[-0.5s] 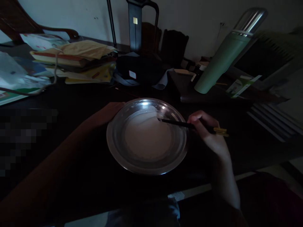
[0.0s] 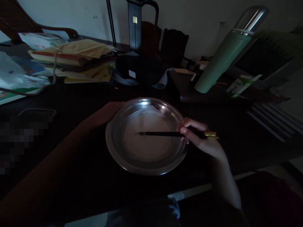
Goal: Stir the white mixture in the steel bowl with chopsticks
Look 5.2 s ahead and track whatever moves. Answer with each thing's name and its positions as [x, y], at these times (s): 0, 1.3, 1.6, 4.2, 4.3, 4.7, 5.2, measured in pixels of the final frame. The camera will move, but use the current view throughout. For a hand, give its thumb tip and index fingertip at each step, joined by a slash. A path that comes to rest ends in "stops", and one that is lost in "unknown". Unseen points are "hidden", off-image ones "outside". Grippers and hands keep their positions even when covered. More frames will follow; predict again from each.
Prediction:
black chopsticks with gold bands: [180, 134] [193, 132] [184, 132] [185, 138] [190, 132] [193, 141] [192, 139]
right hand: [181, 129]/[182, 134] [193, 123]/[196, 134] [182, 129]/[185, 135] [181, 138]/[185, 144] [183, 132]/[187, 138] [190, 136]/[194, 144] [188, 140]/[193, 146]

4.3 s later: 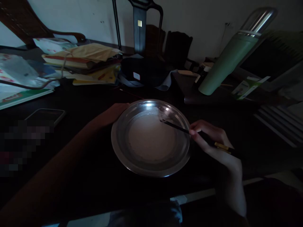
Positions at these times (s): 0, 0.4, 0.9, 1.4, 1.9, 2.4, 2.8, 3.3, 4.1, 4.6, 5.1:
black chopsticks with gold bands: [194, 134] [198, 143] [197, 142] [189, 150] [185, 136] [200, 138] [197, 135] [196, 151] [197, 142] [199, 150] [195, 152]
right hand: [187, 134]/[191, 141] [195, 138]/[199, 146] [193, 142]/[198, 148] [189, 149]/[195, 154] [187, 137]/[189, 142] [194, 135]/[196, 141] [192, 133]/[196, 139] [191, 148]/[196, 154] [193, 141]/[197, 147] [197, 151]/[201, 155] [194, 153]/[197, 157]

